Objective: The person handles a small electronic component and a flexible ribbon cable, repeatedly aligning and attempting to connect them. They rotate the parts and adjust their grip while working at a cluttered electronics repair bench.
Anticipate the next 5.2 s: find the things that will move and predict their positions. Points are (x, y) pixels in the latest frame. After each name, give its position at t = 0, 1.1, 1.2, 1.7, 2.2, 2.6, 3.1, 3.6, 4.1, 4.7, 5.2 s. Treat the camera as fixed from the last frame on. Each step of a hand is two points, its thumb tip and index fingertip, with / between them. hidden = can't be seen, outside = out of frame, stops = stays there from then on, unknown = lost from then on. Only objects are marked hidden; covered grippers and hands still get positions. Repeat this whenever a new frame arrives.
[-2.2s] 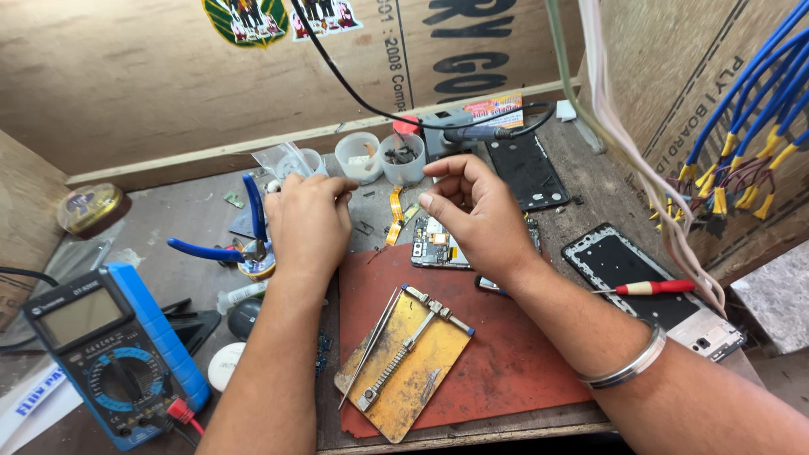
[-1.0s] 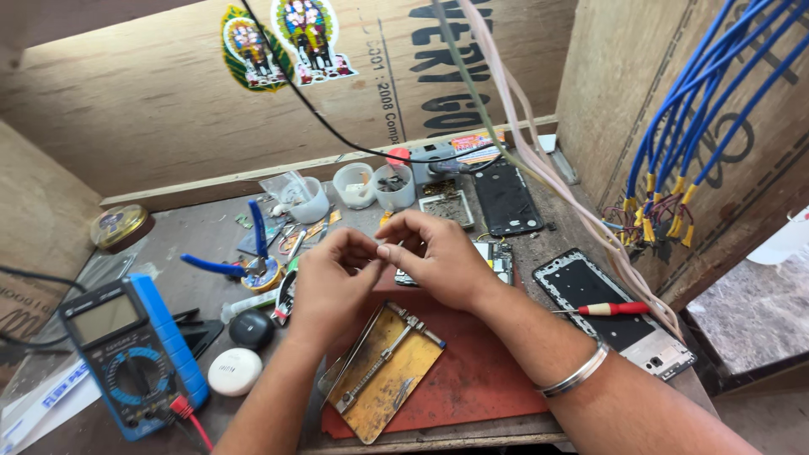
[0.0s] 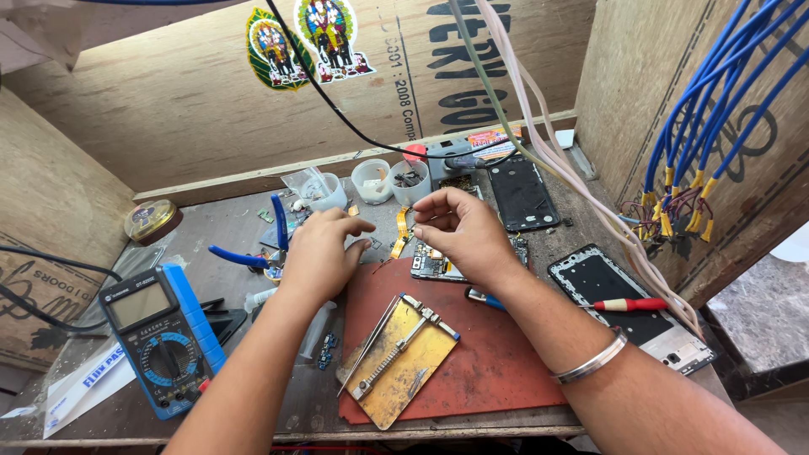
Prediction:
tiny black flexible piece: hidden (407, 207) (410, 213) (410, 225) (410, 224) (410, 224) (406, 222) (406, 219) (407, 221) (405, 218) (402, 213)
left hand: (366, 242)/(372, 228) (401, 212)/(402, 203) (409, 219)/(404, 213) (402, 230)/(393, 224) (403, 233)/(395, 229) (398, 224)/(392, 221) (394, 220)/(392, 219) (393, 217)/(391, 219) (395, 218)/(393, 221) (393, 218)/(393, 219) (388, 212)/(388, 215)
right hand: (416, 230)/(417, 212) (420, 219)/(418, 207) (424, 214)/(424, 205) (419, 219)/(422, 211) (416, 238)/(407, 224) (424, 220)/(423, 206) stops

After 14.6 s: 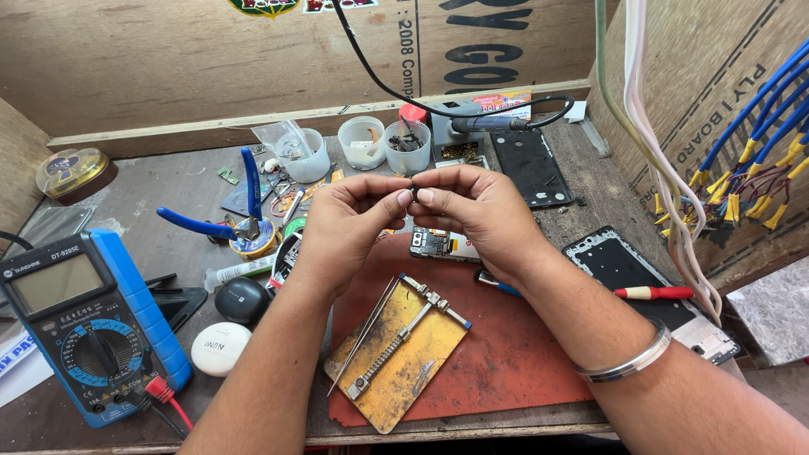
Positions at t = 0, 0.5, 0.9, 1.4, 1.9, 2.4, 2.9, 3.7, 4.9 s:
small square metallic electronic component: (415, 192) (427, 178) (419, 186) (419, 187) (419, 187) (417, 190) stops

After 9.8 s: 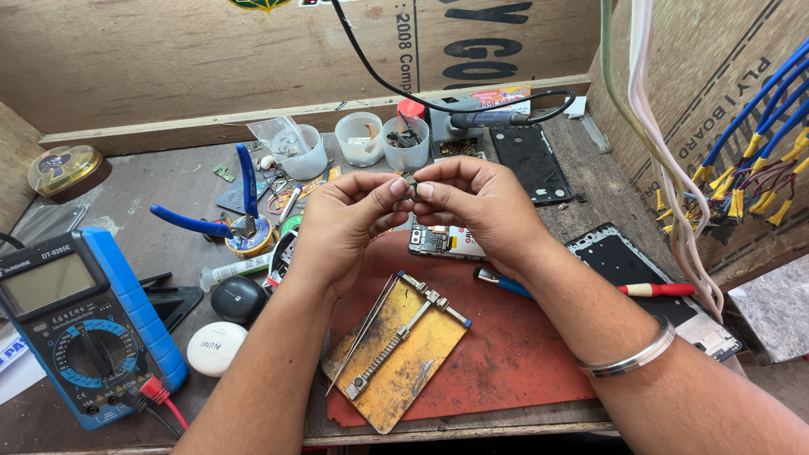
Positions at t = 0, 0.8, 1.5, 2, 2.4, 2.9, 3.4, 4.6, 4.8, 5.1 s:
left hand: (395, 184)/(401, 181) (396, 191)/(399, 181) (408, 197)/(410, 163) (409, 202)/(414, 155) (411, 201)/(409, 148) (412, 202)/(392, 132) (410, 200)/(399, 161) (408, 201)/(404, 193) (408, 198)/(404, 194) (415, 195)/(414, 193)

